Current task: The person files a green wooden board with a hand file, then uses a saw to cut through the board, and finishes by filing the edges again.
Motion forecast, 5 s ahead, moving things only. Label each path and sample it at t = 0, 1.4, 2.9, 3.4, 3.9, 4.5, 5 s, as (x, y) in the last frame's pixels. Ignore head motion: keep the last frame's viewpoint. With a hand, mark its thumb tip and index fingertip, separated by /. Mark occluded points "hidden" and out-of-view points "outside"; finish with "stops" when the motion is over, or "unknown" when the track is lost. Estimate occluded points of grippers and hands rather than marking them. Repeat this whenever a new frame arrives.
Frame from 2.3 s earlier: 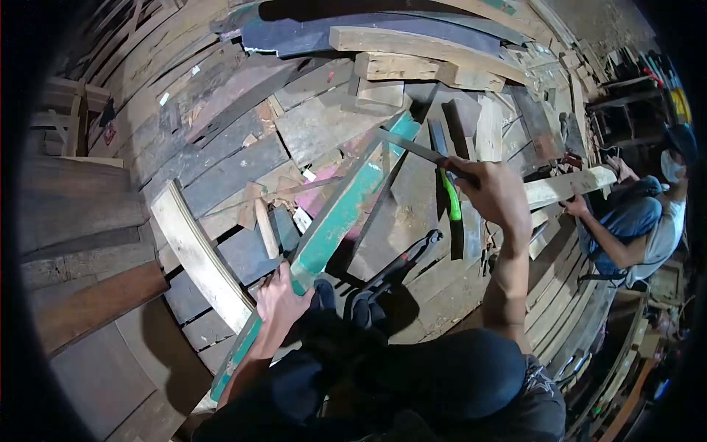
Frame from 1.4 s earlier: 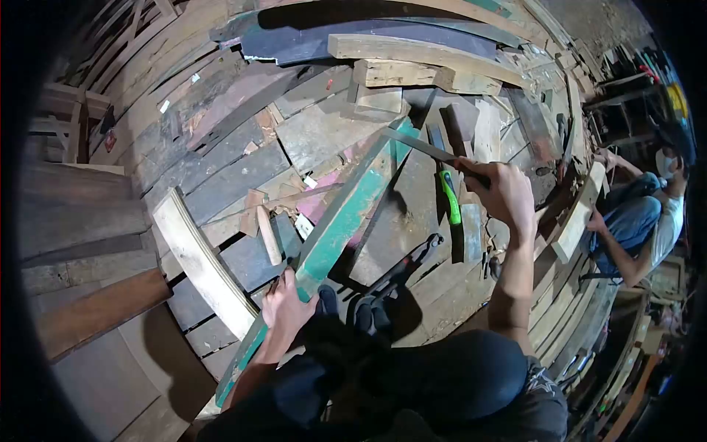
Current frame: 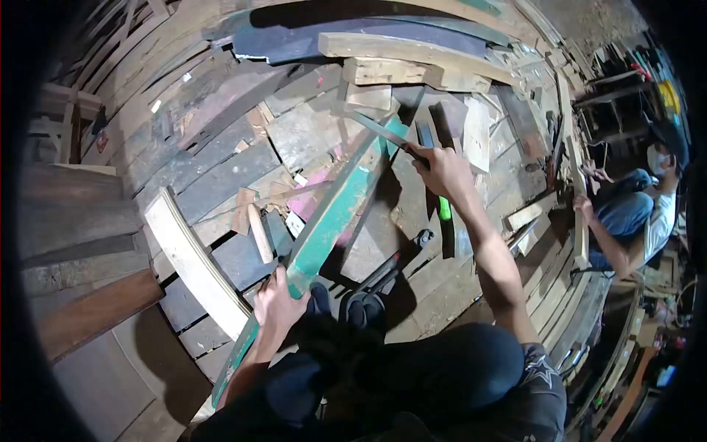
flat metal file with red and black handle: (391, 137) (409, 133) (413, 131) (421, 140) (415, 146) (406, 135) (404, 139)
right hand: (421, 165)/(414, 152) (441, 158)/(433, 141) (445, 156)/(438, 141) (451, 168)/(446, 147) (436, 181)/(435, 158) (422, 173)/(425, 150) (419, 179)/(421, 151)

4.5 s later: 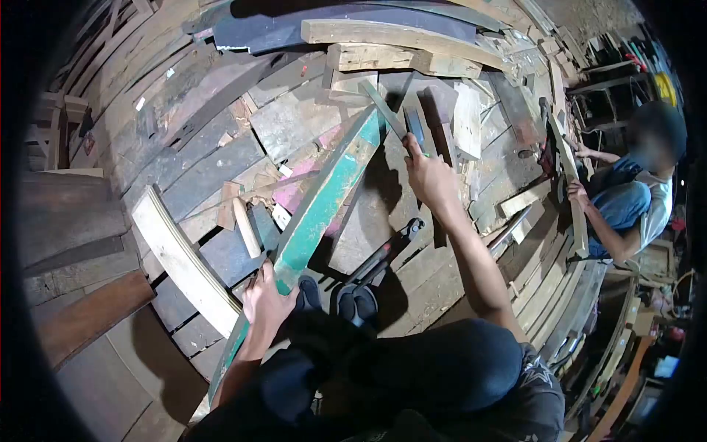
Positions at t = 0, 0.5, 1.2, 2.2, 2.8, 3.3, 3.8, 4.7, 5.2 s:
long green painted wooden board: (308, 224) (307, 226) (306, 227) (310, 227) (286, 271) (279, 291) (274, 292) (274, 287) (287, 278)
flat metal file with red and black handle: (393, 120) (391, 125) (395, 155) (373, 236) (335, 262) (327, 278) (328, 285) (319, 289) (335, 283)
left hand: (295, 284)/(270, 262) (293, 287)/(268, 265) (293, 286)/(269, 266) (258, 299)/(237, 280) (252, 359)/(226, 346) (252, 378)/(223, 367) (263, 352)/(231, 332) (251, 353)/(226, 335) (267, 349)/(241, 327)
right hand: (410, 160)/(413, 136) (408, 166)/(409, 137) (415, 202)/(413, 168) (398, 271)/(404, 266) (379, 300)/(384, 286) (389, 337)/(392, 322) (378, 349)/(382, 334) (378, 338)/(381, 322) (385, 345)/(388, 328)

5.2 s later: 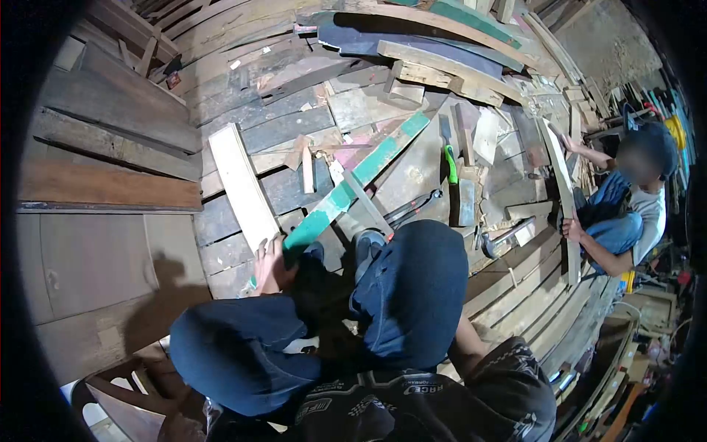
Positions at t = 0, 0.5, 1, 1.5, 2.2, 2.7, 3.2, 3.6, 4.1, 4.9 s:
long green painted wooden board: (334, 204) (346, 190) (344, 176) (354, 171) (336, 184) (330, 188) stops
flat metal file with red and black handle: (372, 210) (383, 207) (402, 193) (427, 197) (375, 204) (369, 209) (375, 207) (370, 205) (373, 213) (352, 185)
left hand: (295, 265)/(281, 237) (316, 240)/(299, 223) (307, 233)/(288, 210) (315, 208)/(306, 175) (322, 211)/(305, 182) stops
right hand: (399, 272)/(404, 260) (398, 266)/(403, 253) (403, 258)/(408, 244) (442, 264)/(446, 248) (386, 240)/(391, 233) (381, 242)/(391, 239) (385, 242)/(393, 239) (381, 244)/(389, 238) (384, 249)/(394, 243) (364, 222)/(374, 221)

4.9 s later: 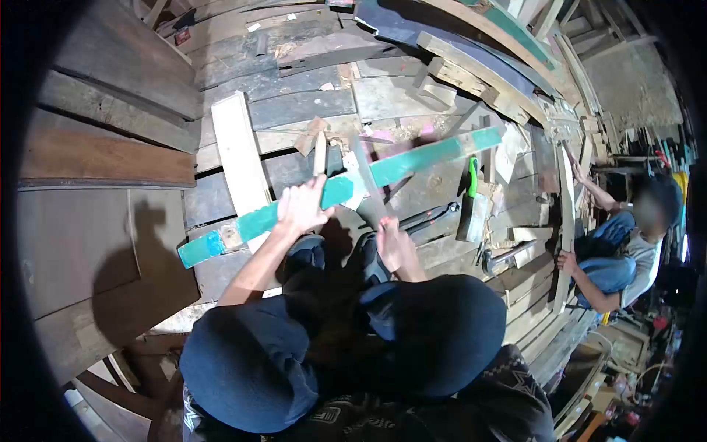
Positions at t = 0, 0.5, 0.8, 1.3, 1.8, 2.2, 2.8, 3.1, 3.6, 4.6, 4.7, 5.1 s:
flat metal file with red and black handle: (371, 186) (378, 195) (387, 217) (379, 214) (386, 215) (376, 177) (383, 208) (379, 194) (383, 188) (364, 166) (370, 176) (367, 166)
right hand: (378, 229)/(388, 229) (383, 239)/(393, 236) (393, 255)/(402, 251) (392, 255)/(401, 253) (393, 250)/(401, 250) (381, 220)/(391, 218) (395, 250)/(405, 242) (392, 236)/(392, 239) (404, 228)/(390, 230) (380, 223)/(376, 190) (385, 233)/(382, 200) (381, 224)/(376, 192)

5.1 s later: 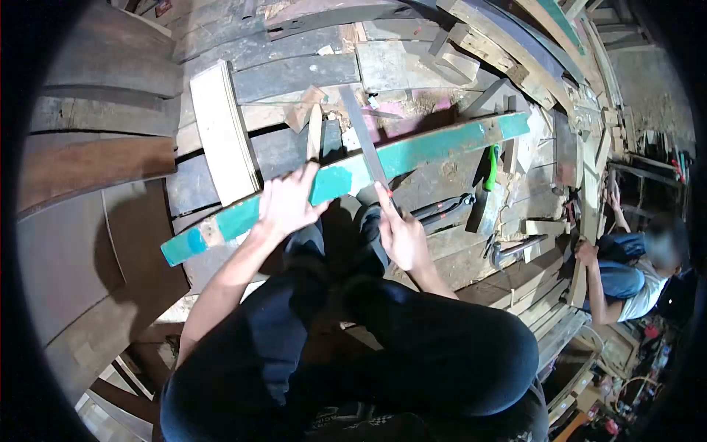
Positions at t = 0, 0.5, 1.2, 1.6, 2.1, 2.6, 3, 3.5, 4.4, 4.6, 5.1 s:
flat metal file with red and black handle: (369, 151) (365, 151) (378, 179) (368, 160) (368, 150) (370, 168) (382, 198) (392, 207) (363, 160) (378, 188) (369, 165)
right hand: (383, 222)/(379, 185) (381, 223)/(378, 187) (389, 247)/(387, 216) (387, 227)/(384, 193) (384, 219)/(382, 185) (385, 230)/(382, 200) (403, 269)/(397, 241) (412, 269)/(407, 243) (384, 223)/(381, 192) (399, 251)/(395, 222) (392, 230)/(388, 201)

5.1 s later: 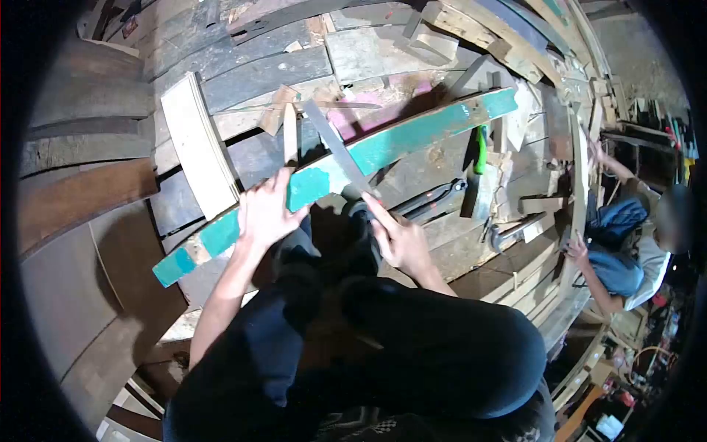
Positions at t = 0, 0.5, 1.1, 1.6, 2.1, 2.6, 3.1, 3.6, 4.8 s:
long green painted wooden board: (326, 177) (323, 177) (323, 177) (321, 178) (326, 176) (324, 177) (323, 178) (325, 176) (321, 155)
flat metal file with red and black handle: (346, 162) (349, 158) (345, 141) (337, 153) (353, 167) (365, 178) (371, 186) (370, 182) (377, 179)
left hand: (306, 203)/(289, 173) (305, 204)/(289, 172) (303, 207)/(289, 171) (305, 205)/(289, 171) (303, 203)/(287, 171) (303, 205)/(289, 172) (304, 204)/(290, 172) (305, 204)/(289, 174) (299, 188)/(286, 152)
right hand: (378, 227)/(370, 198) (374, 220)/(369, 190) (378, 210)/(373, 176) (369, 213)/(360, 180) (385, 229)/(376, 201) (387, 234)/(383, 208) (388, 238)/(384, 216) (386, 235)/(384, 214) (397, 244)/(392, 216)

